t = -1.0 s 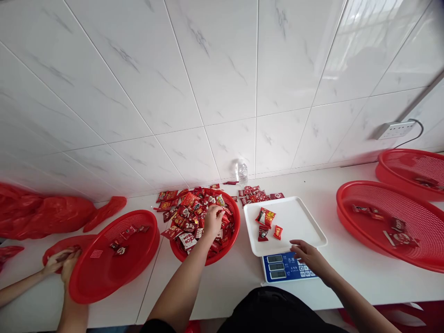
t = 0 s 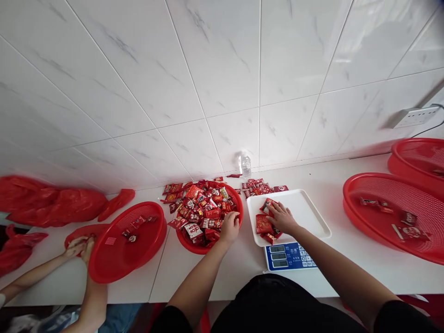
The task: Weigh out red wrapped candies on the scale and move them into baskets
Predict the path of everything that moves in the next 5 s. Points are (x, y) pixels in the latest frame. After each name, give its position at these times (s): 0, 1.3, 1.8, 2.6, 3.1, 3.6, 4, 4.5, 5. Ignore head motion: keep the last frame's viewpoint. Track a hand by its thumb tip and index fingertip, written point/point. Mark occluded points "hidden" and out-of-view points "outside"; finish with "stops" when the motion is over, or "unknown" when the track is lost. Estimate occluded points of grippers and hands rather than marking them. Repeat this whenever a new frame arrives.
bunch of red wrapped candies: (268, 222) (274, 222) (272, 220) (272, 224) (273, 222) (269, 221) (276, 203) (282, 225) (276, 226)
left hand: (235, 220)/(239, 214) (268, 231)/(265, 233) (271, 237)/(268, 224) (233, 237)/(234, 235) (234, 235)/(232, 225) (234, 237)/(233, 228) (234, 237)/(232, 228) (260, 237)/(258, 226) (266, 235)/(266, 230)
right hand: (267, 216)/(267, 205) (286, 236)/(282, 227) (279, 244)/(275, 233) (279, 220)/(280, 210) (260, 233)/(260, 214) (263, 225)/(262, 216) (273, 203)/(273, 207) (280, 222)/(281, 222) (274, 228)/(278, 219)

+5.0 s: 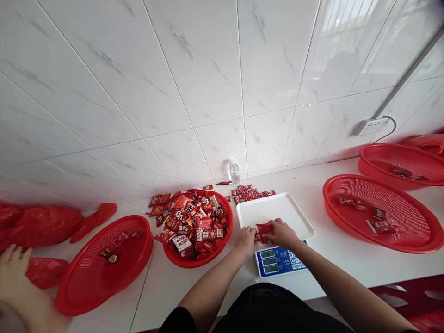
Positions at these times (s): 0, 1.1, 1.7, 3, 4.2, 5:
bunch of red wrapped candies: (266, 232) (270, 232) (268, 241) (283, 242) (323, 238) (331, 220)
left hand: (257, 242)/(257, 237) (259, 231)/(258, 230) (265, 241)/(266, 233) (229, 236)/(226, 231) (227, 238)/(226, 235) (227, 238)/(225, 236)
right hand: (264, 234)/(268, 225) (270, 221)/(266, 225) (268, 230)/(264, 232) (280, 230)/(275, 233) (318, 228)/(310, 229) (332, 210)/(331, 210)

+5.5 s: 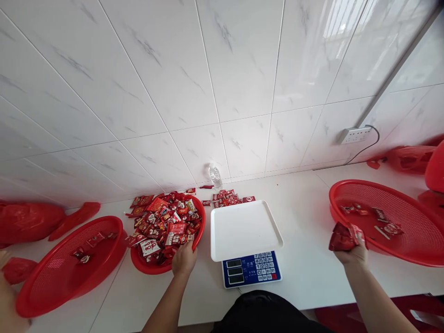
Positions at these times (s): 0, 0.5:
bunch of red wrapped candies: (344, 238) (302, 238)
red perforated plastic basket: (388, 222) (373, 217)
right hand: (354, 234)/(349, 227) (304, 227)/(298, 229)

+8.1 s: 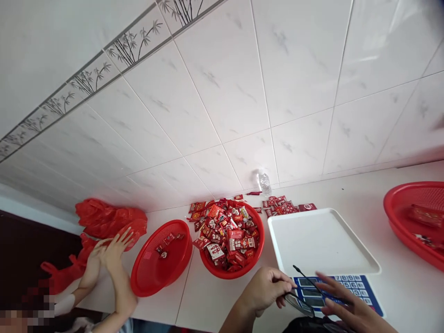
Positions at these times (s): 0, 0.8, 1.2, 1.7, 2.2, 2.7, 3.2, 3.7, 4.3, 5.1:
black-framed eyeglasses: (303, 298) (309, 280) (279, 208) hidden hidden hidden hidden hidden hidden hidden
handful of red wrapped candies: hidden hidden hidden hidden hidden hidden hidden (253, 227) (300, 236) (308, 241)
left hand: (292, 288)/(297, 290) (275, 256)/(280, 261) (260, 263)/(263, 266) unknown

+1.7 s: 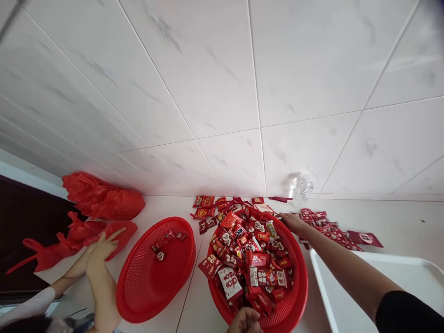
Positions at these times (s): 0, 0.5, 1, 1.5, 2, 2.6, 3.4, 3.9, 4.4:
handful of red wrapped candies: hidden hidden hidden hidden (304, 273) (381, 301) (398, 315) stops
long red candy packet: hidden hidden hidden hidden hidden hidden (270, 246) (345, 279) (356, 293)
right hand: (275, 212)/(273, 218) (268, 217)/(267, 213) (289, 220)/(287, 214) outside outside outside outside outside outside

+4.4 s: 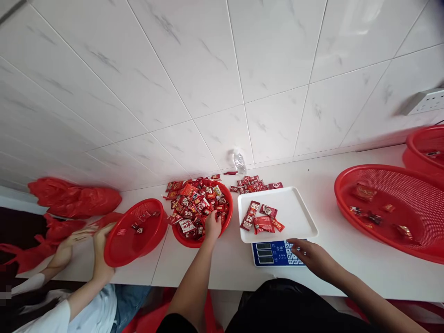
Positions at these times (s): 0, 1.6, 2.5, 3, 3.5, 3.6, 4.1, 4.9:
small red wrapped candy: hidden hidden hidden hidden (217, 213) (214, 208) (255, 214) (257, 213)
left hand: (220, 217)/(219, 211) (222, 217)/(224, 213) (256, 225)/(263, 220) (223, 218)/(223, 211) (218, 214)/(219, 215) (218, 210)/(219, 211) (258, 225)/(261, 217) (236, 215)/(237, 207)
right hand: (295, 250)/(287, 243) (262, 244)/(259, 233) (272, 234)/(271, 223) (270, 229)/(269, 219) (278, 234)/(275, 223) (281, 234)/(279, 223) (282, 236)/(278, 224) (268, 223)/(269, 211)

